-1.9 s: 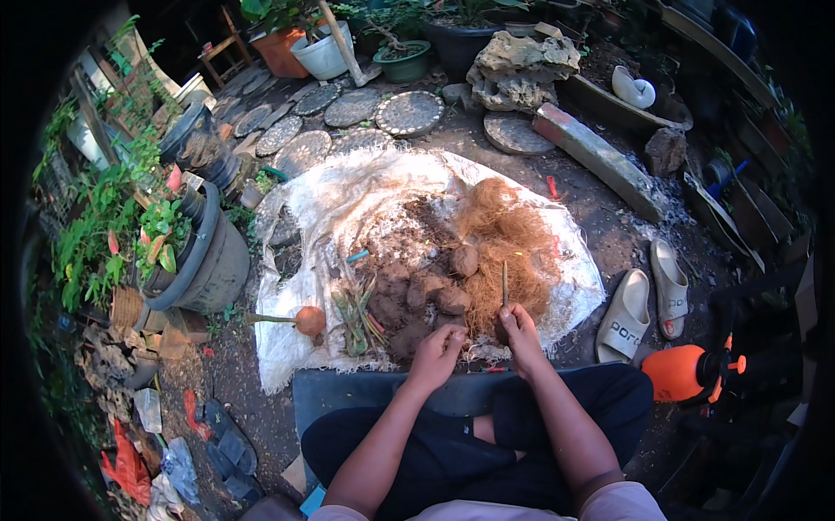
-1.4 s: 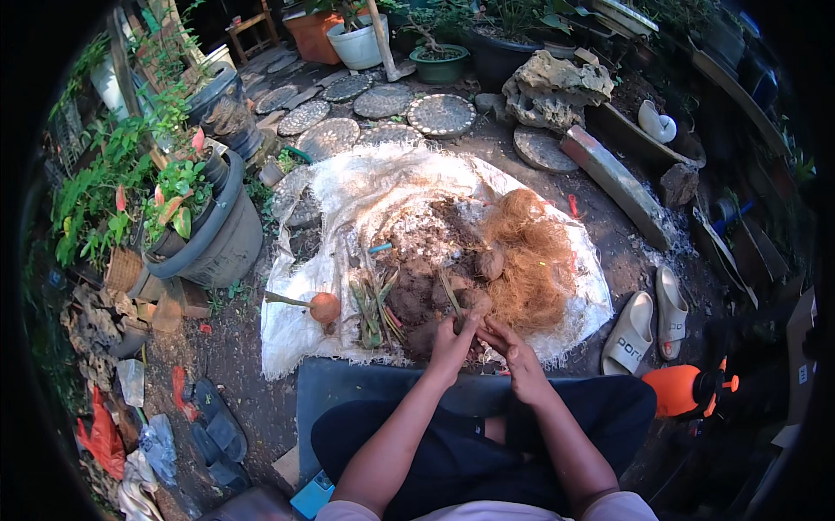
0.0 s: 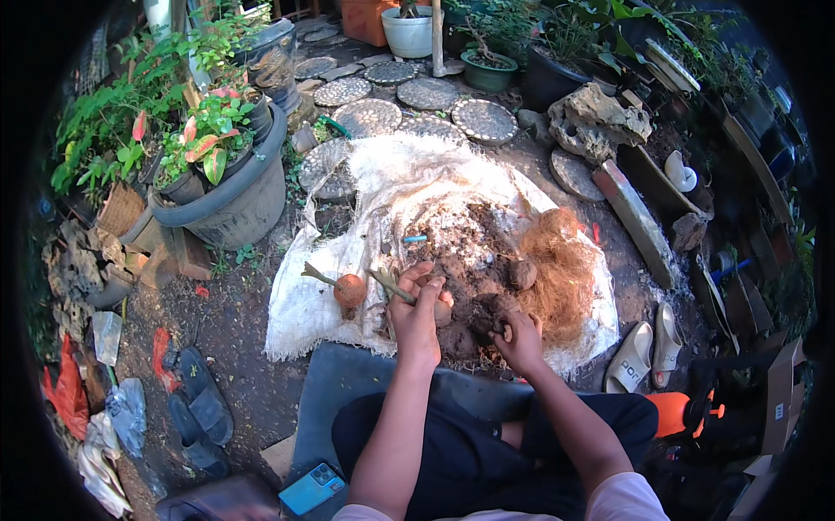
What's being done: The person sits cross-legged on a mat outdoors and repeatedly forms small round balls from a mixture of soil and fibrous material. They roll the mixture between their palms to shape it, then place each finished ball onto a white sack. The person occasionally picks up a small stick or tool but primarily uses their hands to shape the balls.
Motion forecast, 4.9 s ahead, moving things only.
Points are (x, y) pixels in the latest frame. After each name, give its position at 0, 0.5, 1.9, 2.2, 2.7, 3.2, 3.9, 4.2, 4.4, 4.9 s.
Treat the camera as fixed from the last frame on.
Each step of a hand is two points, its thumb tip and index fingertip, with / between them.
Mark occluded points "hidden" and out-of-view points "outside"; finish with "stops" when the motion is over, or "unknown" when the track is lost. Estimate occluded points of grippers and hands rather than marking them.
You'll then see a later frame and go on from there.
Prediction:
seedling with round brown ball base and green shoot: (431, 309) (518, 339) (461, 324) (499, 343) (507, 353) (508, 352) (459, 313) (454, 310) (458, 309) (512, 337)
small dark clump of soil and fiber: (496, 323) (544, 343) (553, 352) (533, 350) (527, 355) (569, 336) (511, 356) (486, 312) (498, 315) (536, 351)
left hand: (435, 278)/(429, 262) (539, 344)/(527, 336) (480, 300)/(474, 315) (521, 335)/(517, 336) (524, 350)/(512, 347) (527, 343)/(519, 352) (483, 288)/(482, 296) (476, 282)/(482, 292) (483, 286)/(487, 298) (534, 330)/(532, 326)
right hand: (496, 334)/(505, 315) (537, 358)/(550, 340) (536, 369)/(539, 369) (551, 341)/(518, 360) (526, 344)/(514, 365) (573, 321)/(558, 336) (501, 362)/(515, 363) (495, 317)/(509, 319) (503, 320)/(508, 317) (540, 342)/(536, 356)

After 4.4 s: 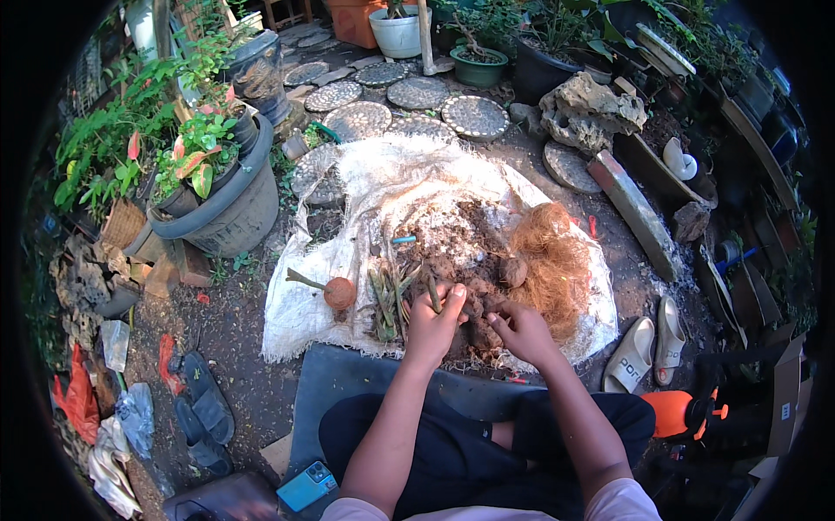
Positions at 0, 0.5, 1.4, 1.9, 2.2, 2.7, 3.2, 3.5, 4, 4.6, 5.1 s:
seedling with round brown ball base and green shoot: (438, 310) (498, 337) (471, 333) (470, 323) (471, 322) (475, 319) (465, 332) (468, 325) (469, 317) (460, 322) (470, 316)
small dark clump of soil and fiber: (485, 314) (523, 351) (499, 349) (494, 349) (493, 351) stops
left hand: (463, 286)/(469, 298) (519, 330)/(519, 326) (450, 299)/(473, 324) (448, 301)/(472, 310) (469, 311)/(471, 302) (467, 304)/(474, 296) (444, 299)/(469, 321) (459, 298)/(467, 309) (450, 298)/(469, 301) (419, 294)/(462, 309) (448, 294)/(469, 295)
right hand: (489, 319)/(496, 317) (526, 342)/(524, 356) (503, 353)/(502, 349) (500, 355)/(499, 352) (499, 357)/(497, 353) (498, 359)/(498, 356) stops

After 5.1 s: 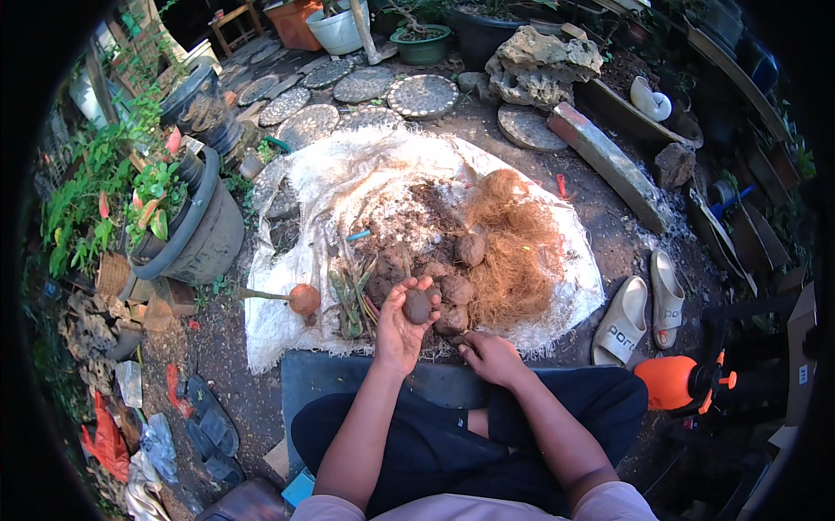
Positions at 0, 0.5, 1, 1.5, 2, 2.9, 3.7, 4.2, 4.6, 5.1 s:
seedling with round brown ball base and green shoot: (416, 306) (415, 319) (421, 317) (422, 307) (413, 327) (419, 321) (430, 329) (448, 343) (450, 359) (464, 365)
small dark clump of soil and fiber: (458, 340) (458, 341) (456, 339) (457, 340) (456, 341) (455, 341) (468, 325) (475, 342) hidden hidden
left hand: (388, 287)/(413, 285) (380, 290)/(412, 307) (391, 288)/(419, 307) (407, 289)/(408, 274) (396, 295)/(415, 311) (414, 293)/(416, 295) (423, 305)/(429, 306) (429, 334)/(431, 330) (435, 343)/(438, 335) (473, 382)/(456, 346)
right hand: (463, 349)/(466, 343) (462, 349)/(466, 344) (462, 349)/(466, 343) (463, 349)/(466, 343) (461, 350)/(465, 344) (459, 349)/(464, 344) (472, 336)/(468, 326) (482, 351)/(466, 338) (468, 365)/(457, 348) (483, 370)/(469, 354)

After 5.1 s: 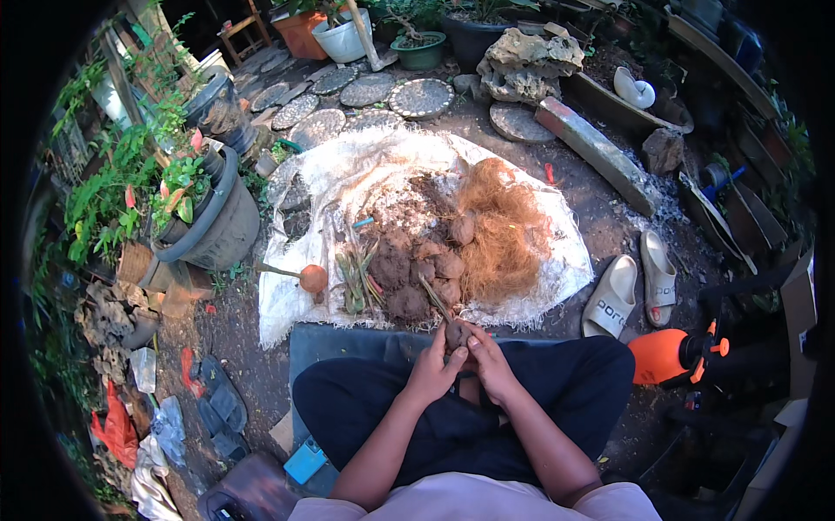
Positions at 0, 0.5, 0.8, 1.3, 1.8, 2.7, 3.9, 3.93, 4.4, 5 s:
seedling with round brown ball base and green shoot: (454, 331) (457, 325) (458, 328) (463, 336) (462, 334) (451, 322) (492, 329) (493, 329) (479, 327) (483, 335)
left hand: (462, 347)/(447, 314) (464, 339)/(449, 313) (470, 345)/(449, 316) (473, 355)/(451, 322) (475, 354)/(449, 322) (451, 333)/(448, 315) (449, 333)/(456, 318) stops
right hand: (471, 334)/(459, 322) (470, 329)/(463, 327) (473, 325)/(457, 325) (473, 325)/(455, 327) (482, 328)/(455, 331) (464, 332)/(455, 324) (474, 329)/(480, 326) (475, 328)/(481, 326) (482, 317)/(479, 312) (469, 334)/(476, 335)

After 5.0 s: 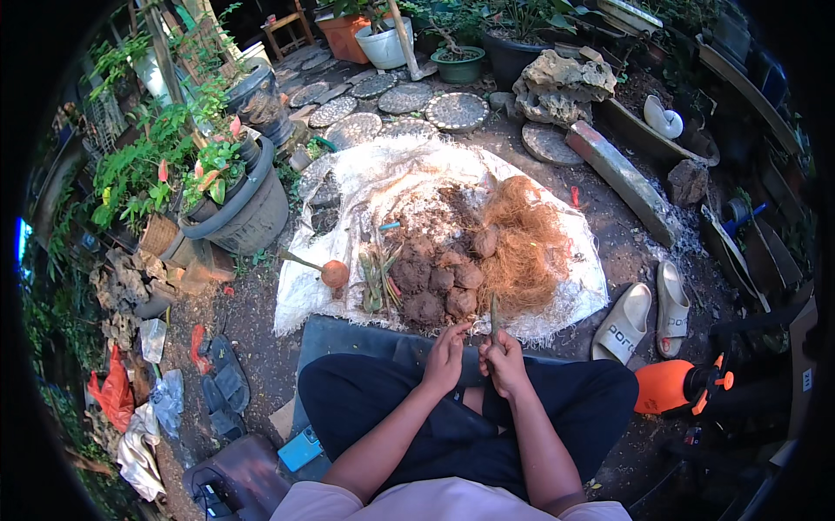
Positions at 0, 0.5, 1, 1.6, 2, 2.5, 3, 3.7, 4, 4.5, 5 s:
seedling with round brown ball base and green shoot: (493, 346) (490, 345) (515, 348) (502, 350) (496, 346) (433, 336) (427, 337) (405, 325) (410, 321) (429, 321) (432, 325)
left hand: (458, 336)/(466, 325) (456, 334)/(464, 324) (453, 332)/(463, 323) (454, 331)/(464, 323) (465, 334)/(473, 328) (446, 318)/(453, 334) (440, 319)/(442, 334) (391, 307)/(403, 309) (396, 304)/(407, 309) (420, 306)/(425, 300) (436, 304)/(439, 301)
right hand: (480, 343)/(487, 346) (490, 331)/(491, 326) (526, 321)/(511, 337) (502, 326)/(495, 327) (499, 326)/(490, 330) (477, 362)/(459, 330) (445, 381)/(444, 346) (459, 283)/(464, 267) (453, 264)/(456, 255) (452, 273)/(459, 254) (477, 258)/(473, 263)

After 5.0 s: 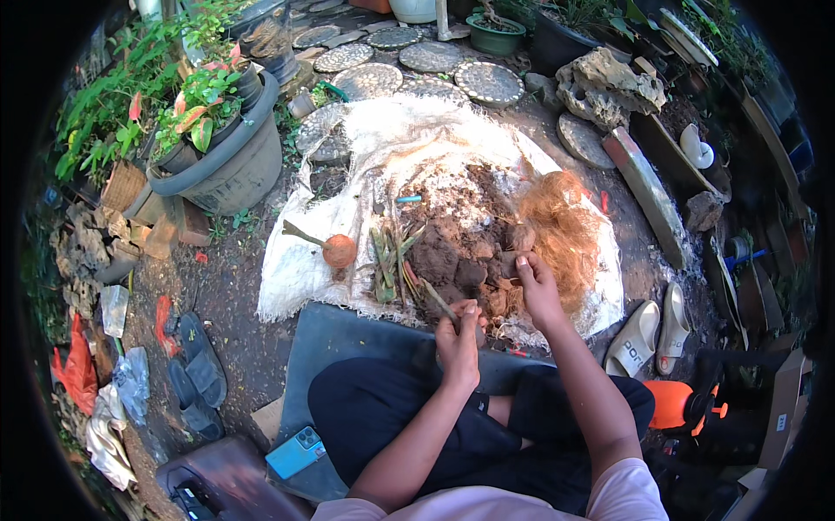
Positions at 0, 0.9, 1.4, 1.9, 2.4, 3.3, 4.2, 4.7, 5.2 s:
seedling with round brown ball base and green shoot: (466, 330) (486, 343) (492, 349) (493, 352) (497, 353) (449, 337) (462, 308) (449, 315) (448, 327)
left hand: (473, 307)/(474, 302) (509, 335)/(505, 336) (505, 341)/(509, 351) (510, 342)/(508, 353) (514, 352)/(509, 359) (458, 314)/(466, 309) (477, 298)/(486, 304) (419, 279)/(456, 286) (411, 281)/(443, 308)
right hand: (519, 258)/(510, 261) (520, 340)/(521, 340) (515, 335)/(511, 350) (533, 314)/(520, 333) (512, 337)/(508, 346) (537, 307)/(536, 313) (498, 299)/(493, 289) (497, 333)/(493, 333) (494, 338)/(489, 325)

